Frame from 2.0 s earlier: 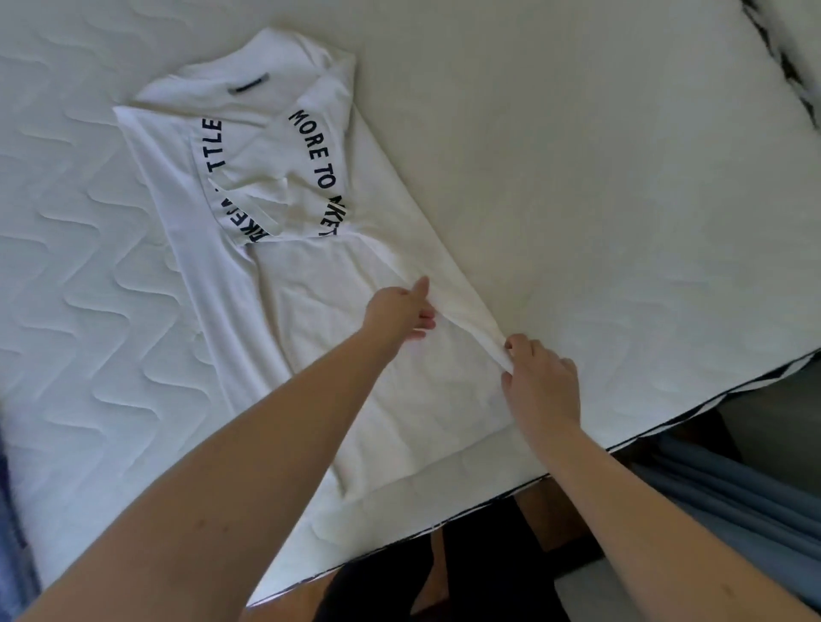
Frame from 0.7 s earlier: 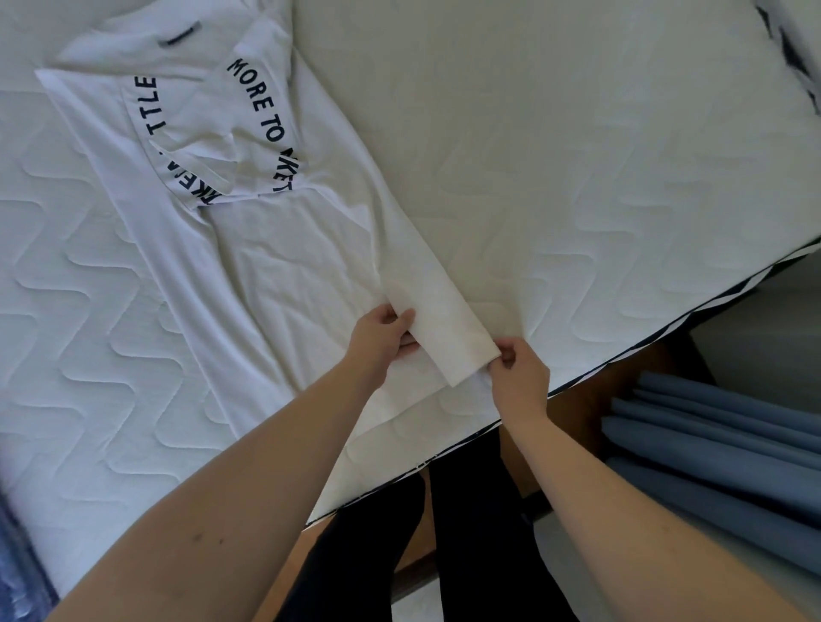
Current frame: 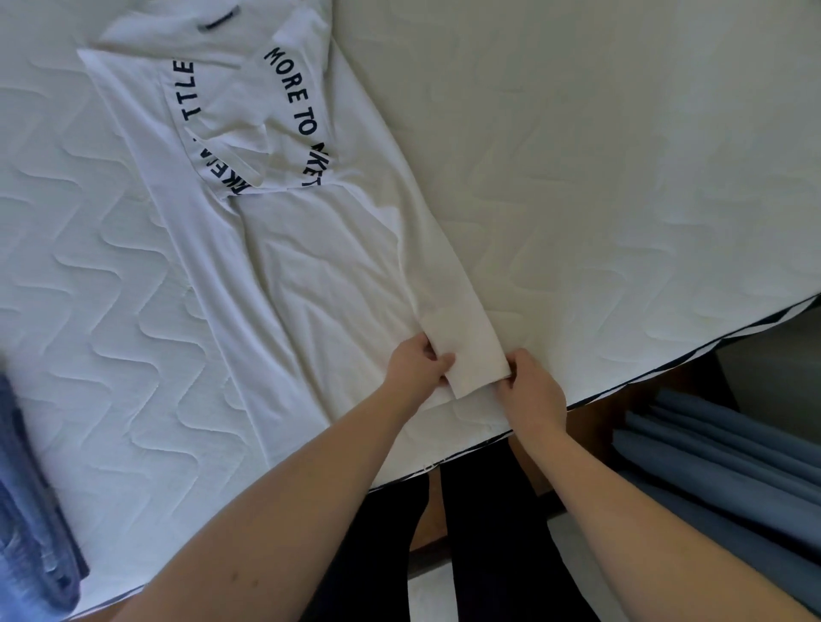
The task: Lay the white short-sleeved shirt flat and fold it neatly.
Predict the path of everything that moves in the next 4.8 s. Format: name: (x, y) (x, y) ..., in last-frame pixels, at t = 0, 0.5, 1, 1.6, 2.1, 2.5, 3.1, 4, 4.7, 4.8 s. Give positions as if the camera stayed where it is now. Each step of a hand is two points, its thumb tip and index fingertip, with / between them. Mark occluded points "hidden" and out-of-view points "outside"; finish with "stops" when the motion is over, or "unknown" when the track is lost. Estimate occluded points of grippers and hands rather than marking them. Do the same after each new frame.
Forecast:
white T-shirt with black lettering: (301, 224) (298, 229) (302, 229) (307, 227) (301, 221) (293, 217) (290, 211) (297, 209) (298, 193) (295, 191)
left hand: (449, 359)/(445, 345) (437, 359)/(429, 366) (435, 392)/(415, 400) (277, 192)/(288, 210) (253, 174)/(246, 161) (254, 179)/(244, 183) (221, 150)/(213, 138) (317, 37)/(297, 25) outside/(295, 7) (321, 12)/(303, 21)
right hand: (501, 371)/(504, 370) (495, 372)/(506, 370) (500, 388)/(507, 367) (398, 256)/(396, 212) (389, 235)/(384, 192) (383, 244)/(383, 202) (374, 233)/(371, 210) (370, 194)/(361, 166) (381, 148)/(393, 149) (383, 142)/(396, 150)

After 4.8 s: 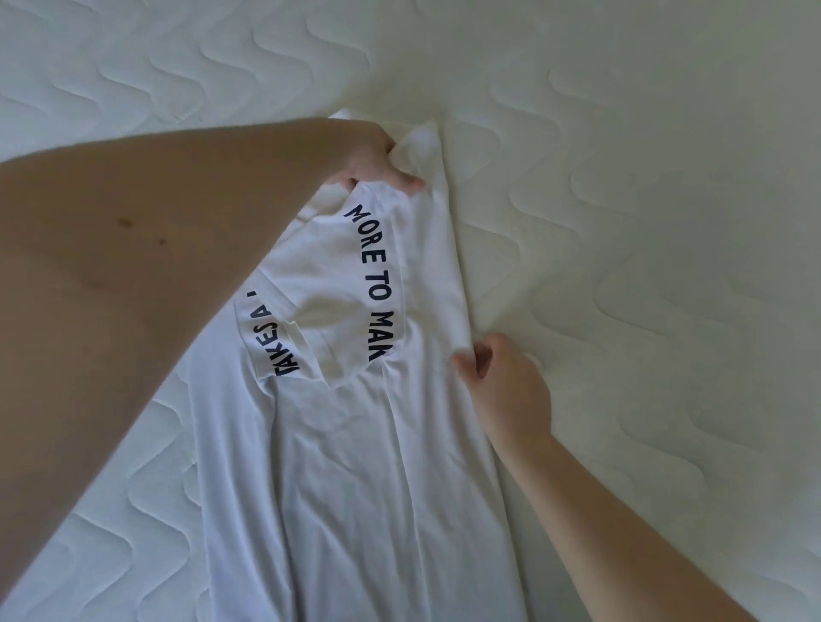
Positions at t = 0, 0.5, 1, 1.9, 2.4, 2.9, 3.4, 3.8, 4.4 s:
white T-shirt with black lettering: (344, 385) (341, 388) (339, 404) (340, 404) (341, 413) (337, 437) (337, 448) (340, 454) (339, 454)
left hand: (427, 191)/(403, 180) (382, 199)/(349, 182) (311, 251)/(287, 228) (373, 404)/(373, 353) (370, 603)/(371, 544) outside outside outside outside
right hand: (462, 351)/(475, 360) (451, 358)/(458, 339) (384, 406)/(375, 354) (407, 468)/(414, 416) outside/(410, 563) outside outside outside outside

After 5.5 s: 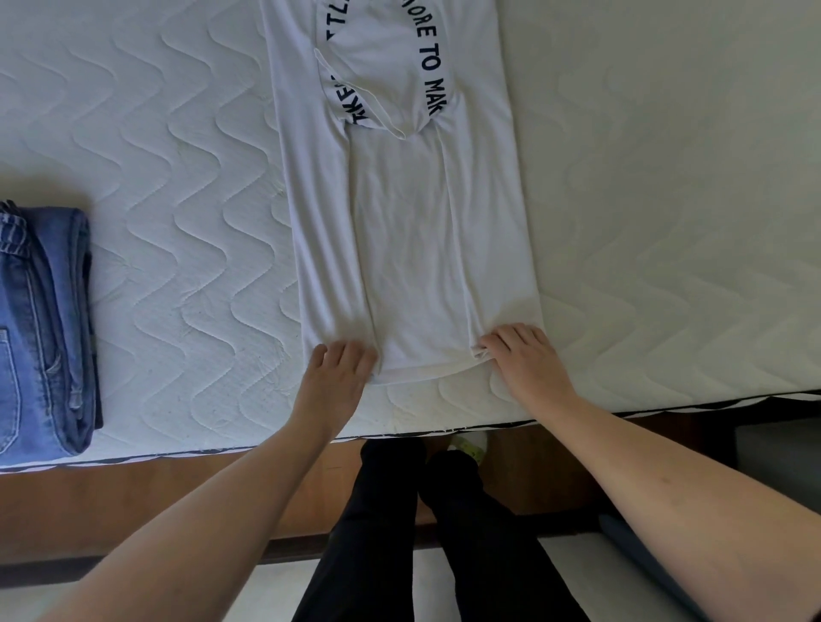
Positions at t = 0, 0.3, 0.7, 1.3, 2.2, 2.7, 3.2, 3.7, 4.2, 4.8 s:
white T-shirt with black lettering: (404, 167) (407, 164) (407, 213) (407, 362) (362, 178) (395, 194) (401, 202) (402, 207) (399, 187) outside
left hand: (350, 379)/(359, 358) (352, 370)/(358, 365) (310, 442)/(362, 405) (309, 621)/(346, 568) (258, 164)/(288, 159) (316, 99)/(326, 98) (324, 91)/(326, 94) (328, 104)/(320, 94) (321, 93)/(314, 85) outside
right hand: (501, 361)/(492, 345) (512, 370)/(497, 346) (535, 419)/(516, 398) (554, 526)/(531, 507) (522, 131)/(491, 139) (471, 83)/(465, 90) (460, 81)/(459, 83) (446, 103)/(462, 89) (459, 90)/(470, 76) outside

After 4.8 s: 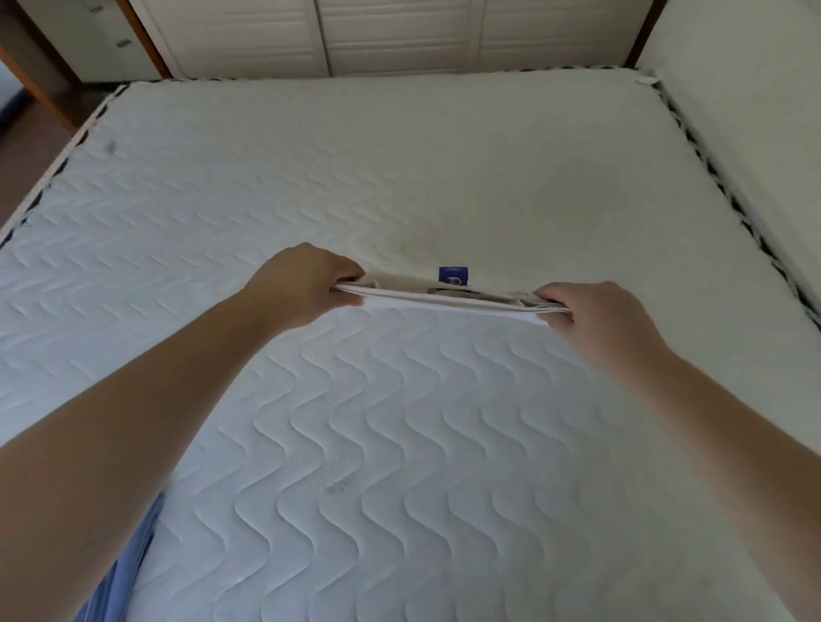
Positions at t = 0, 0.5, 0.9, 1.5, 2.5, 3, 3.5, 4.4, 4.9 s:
white T-shirt with black lettering: (449, 298) (437, 439) (437, 447) (438, 445) (440, 445) (439, 444) (439, 443) (454, 559) outside
left hand: (360, 294)/(348, 291) (361, 554)/(385, 516) (357, 524)/(348, 497) (346, 497)/(343, 503) (372, 506)/(379, 497) (357, 527)/(367, 546) (363, 512)/(355, 516) (306, 559)/(321, 567) outside
right hand: (545, 308)/(533, 298) (532, 553)/(513, 521) (540, 530)/(543, 507) (540, 500)/(545, 506) (516, 504)/(509, 505) (545, 527)/(539, 549) (517, 496)/(530, 509) (603, 566)/(590, 564) outside

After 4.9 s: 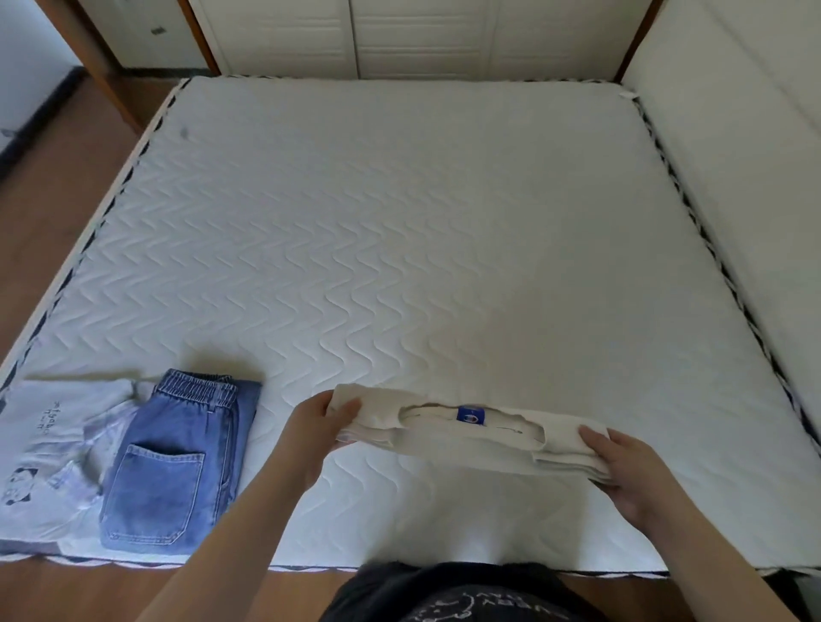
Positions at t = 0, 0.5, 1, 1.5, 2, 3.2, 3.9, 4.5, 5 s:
white T-shirt with black lettering: (464, 430) (397, 435) (295, 572) outside outside outside outside outside outside
left hand: (355, 404)/(360, 399) (259, 452)/(259, 446) outside outside outside outside outside outside outside
right hand: (578, 431)/(569, 431) (511, 393)/(504, 400) (398, 452)/(390, 464) (176, 532)/(166, 548) outside outside outside outside outside

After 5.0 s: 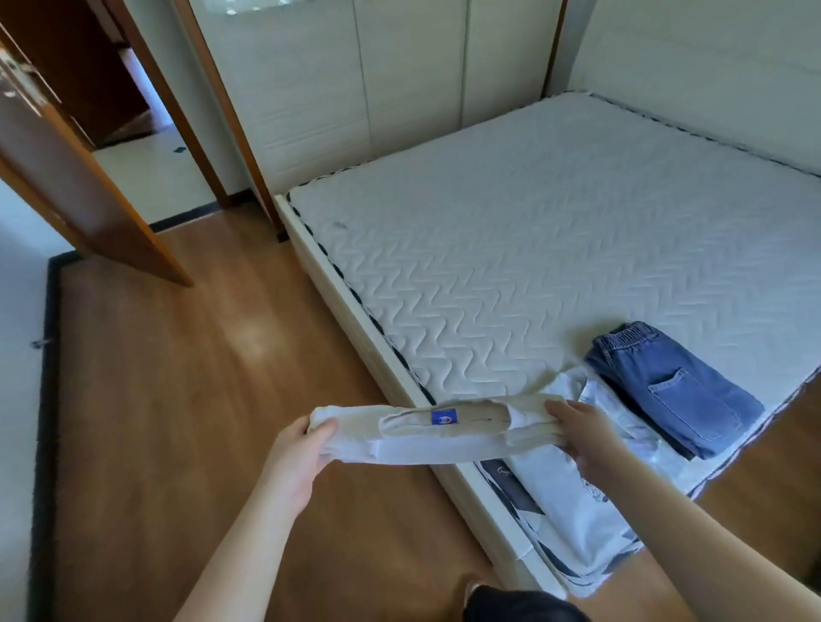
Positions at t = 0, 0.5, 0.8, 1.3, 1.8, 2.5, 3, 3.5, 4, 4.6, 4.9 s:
white T-shirt with black lettering: (439, 431) (485, 332) (506, 304) (574, 333) (631, 412) (528, 406) (526, 421) (527, 415) (524, 419) (557, 411) (566, 444)
left hand: (335, 422)/(341, 414) (406, 304)/(409, 301) (444, 270)/(447, 270) (542, 274)/(548, 272) (615, 334)/(625, 334) (514, 341)/(515, 338) (501, 353)/(503, 353) (507, 361)/(512, 354) (507, 354)/(507, 354) (573, 352)/(577, 349) (610, 384)/(615, 379)
right hand: (547, 412)/(545, 417) (582, 345)/(575, 350) (593, 332)/(585, 330) (647, 399)/(646, 400) (668, 516)/(666, 509) (465, 422)/(468, 425) (467, 464)/(465, 471) (592, 438)/(609, 446) (596, 403)/(606, 416) (638, 446)/(646, 454) (658, 498)/(663, 508)

